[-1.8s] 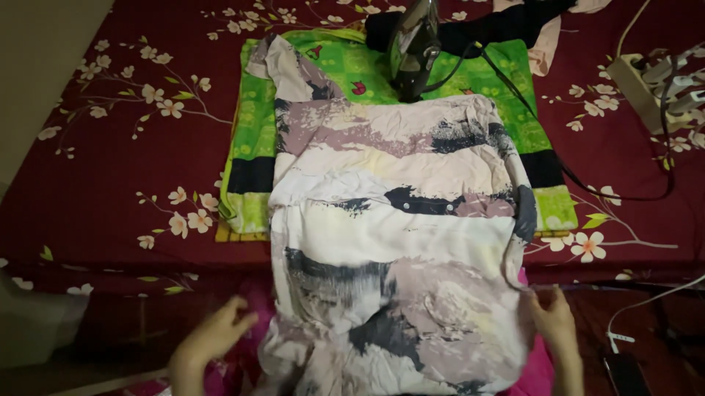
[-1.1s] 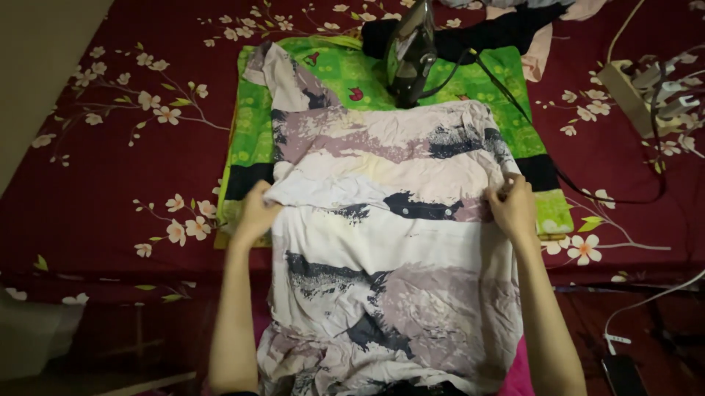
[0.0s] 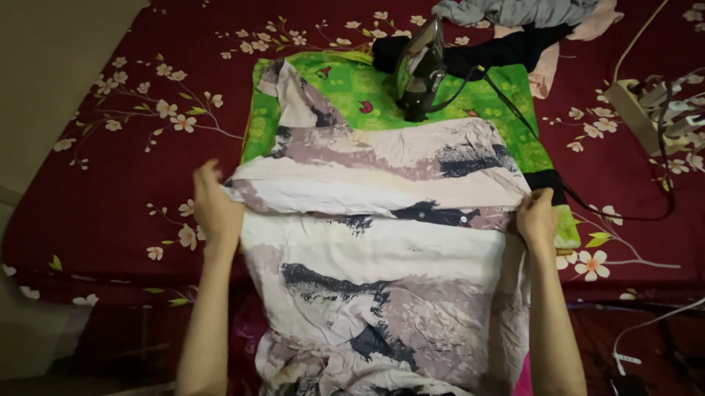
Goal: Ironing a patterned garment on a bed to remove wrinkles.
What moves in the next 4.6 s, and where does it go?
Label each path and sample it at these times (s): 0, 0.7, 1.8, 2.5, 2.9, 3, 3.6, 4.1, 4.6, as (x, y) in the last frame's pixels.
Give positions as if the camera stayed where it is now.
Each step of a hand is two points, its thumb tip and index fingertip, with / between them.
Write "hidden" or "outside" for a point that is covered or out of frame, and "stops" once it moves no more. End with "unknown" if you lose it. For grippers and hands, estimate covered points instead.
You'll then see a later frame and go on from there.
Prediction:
white, mauve and navy patterned shirt: (386, 244) (388, 249) (382, 221) (383, 210) (387, 198) (387, 197) (381, 200) (387, 218) (387, 218)
left hand: (236, 188)/(217, 166) (218, 217)/(214, 201) (299, 95)/(268, 79) (275, 63)/(276, 62) (293, 74)/(289, 66) (298, 83)/(287, 69) (344, 154)/(336, 135) (252, 170)/(243, 167) (245, 183)/(234, 180)
right hand: (528, 196)/(535, 196) (539, 199)/(542, 195) (480, 134)/(474, 113) (499, 101)/(500, 97) (485, 106)/(487, 102) (484, 110)/(490, 104) (442, 163)/(445, 144) (545, 176)/(546, 172) (537, 161)/(551, 161)

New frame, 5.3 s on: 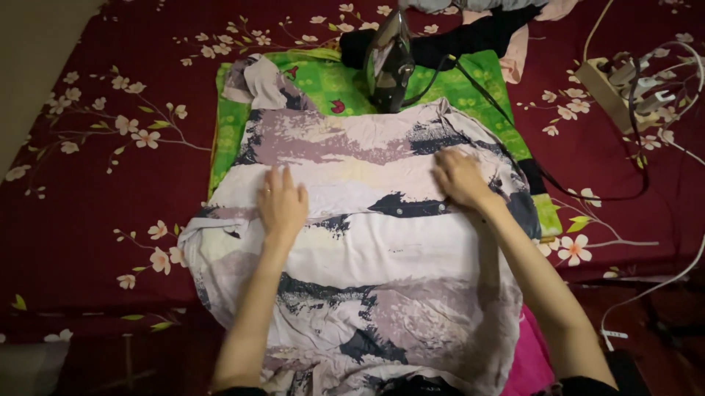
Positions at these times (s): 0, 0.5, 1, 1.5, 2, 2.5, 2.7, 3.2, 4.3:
black and chrome clothes iron: (389, 62) (389, 62) (389, 62) (389, 62) (392, 60) (405, 31) (421, 79) (440, 162) (453, 109)
left hand: (299, 187)/(286, 169) (302, 201)/(281, 179) (303, 202)/(279, 180) (312, 192)/(286, 176) (340, 186)/(320, 164) (338, 185)/(316, 161) (337, 184)/(314, 163) (330, 188)/(301, 169) (283, 175)/(260, 157)
right hand: (433, 167)/(437, 158) (460, 132)/(464, 114) (449, 119)/(454, 106) (418, 120)/(425, 99) (397, 79)/(401, 76) (426, 35)/(422, 24) (434, 67)/(425, 55) (439, 152)/(445, 139) (464, 98)/(476, 95)

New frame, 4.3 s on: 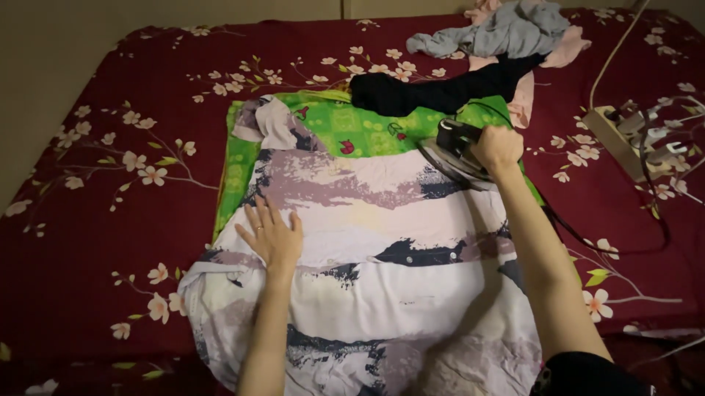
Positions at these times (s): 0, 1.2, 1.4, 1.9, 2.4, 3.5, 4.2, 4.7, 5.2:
black and chrome clothes iron: (465, 154) (497, 198) (491, 177) (486, 166) (518, 225) (487, 181) (488, 179) (495, 197) (492, 193)
right hand: (475, 142)/(487, 140) (525, 185)/(529, 188) (520, 161)/(521, 163) (508, 153)/(510, 148) (541, 207)/(548, 206) (491, 154)/(498, 143) (487, 150)/(494, 139) (477, 155)/(500, 142) (477, 151)/(491, 148)

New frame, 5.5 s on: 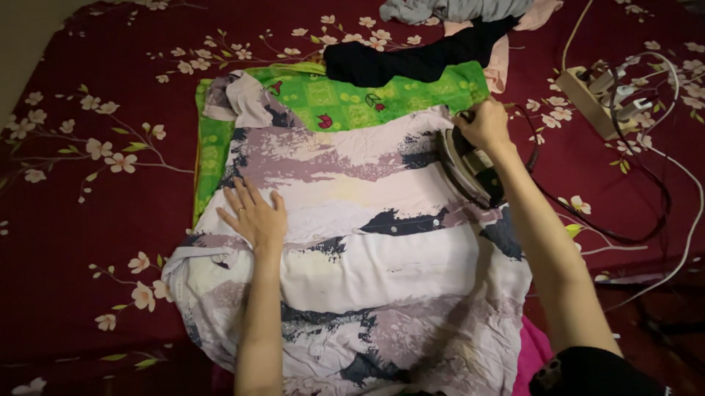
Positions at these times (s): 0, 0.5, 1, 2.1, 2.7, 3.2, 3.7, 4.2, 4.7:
black and chrome clothes iron: (473, 161) (471, 159) (451, 131) (449, 133) (434, 132) (420, 138) (404, 136) (372, 138) (393, 131)
right hand: (454, 120)/(467, 112) (476, 144)/(492, 138) (453, 113)/(466, 104) (468, 116)/(471, 113) (443, 119)/(455, 109) (425, 123)/(432, 109) (406, 120)/(413, 109) (375, 119)/(381, 108) (401, 102)/(400, 101)

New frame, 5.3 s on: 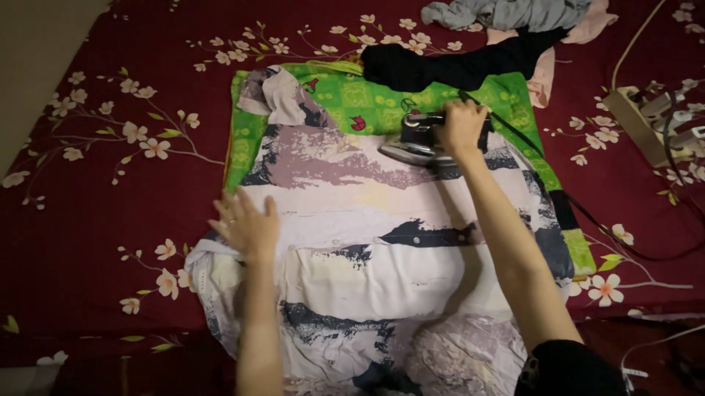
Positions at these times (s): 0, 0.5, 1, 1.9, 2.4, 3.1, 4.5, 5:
black and chrome clothes iron: (433, 141) (387, 141) (385, 140) (466, 139) (416, 142) (334, 146) (398, 147) (351, 151)
left hand: (268, 199)/(235, 186) (239, 208)/(216, 199) (238, 208)/(216, 200) (238, 209)/(217, 200) (235, 211)/(215, 201) stops
right hand: (437, 125)/(445, 113) (391, 119)/(397, 113) (395, 113)/(394, 111) (479, 118)/(482, 114) (417, 131)/(426, 119) (337, 120)/(344, 120) (415, 126)/(409, 128) (357, 127)/(359, 126)

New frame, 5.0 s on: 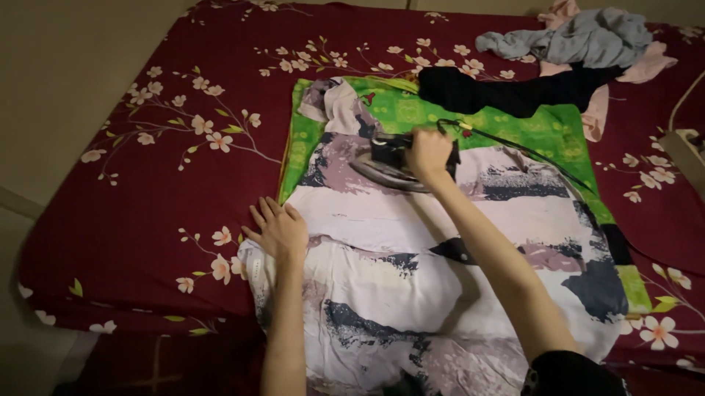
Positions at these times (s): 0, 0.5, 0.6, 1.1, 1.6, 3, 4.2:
black and chrome clothes iron: (402, 162) (359, 160) (360, 160) (392, 167) (480, 187) (468, 200) (466, 198)
left hand: (285, 207)/(268, 198) (285, 207)/(267, 198) (285, 207)/(267, 198) (286, 207)/(269, 198) (284, 206)/(270, 196) (375, 260)/(382, 253) (373, 259)/(382, 247)
right hand: (411, 140)/(414, 139) (369, 141)/(373, 138) (369, 144)/(373, 139) (406, 148)/(405, 148) (495, 169)/(498, 166) (544, 270)/(540, 262) (488, 198)/(491, 171)

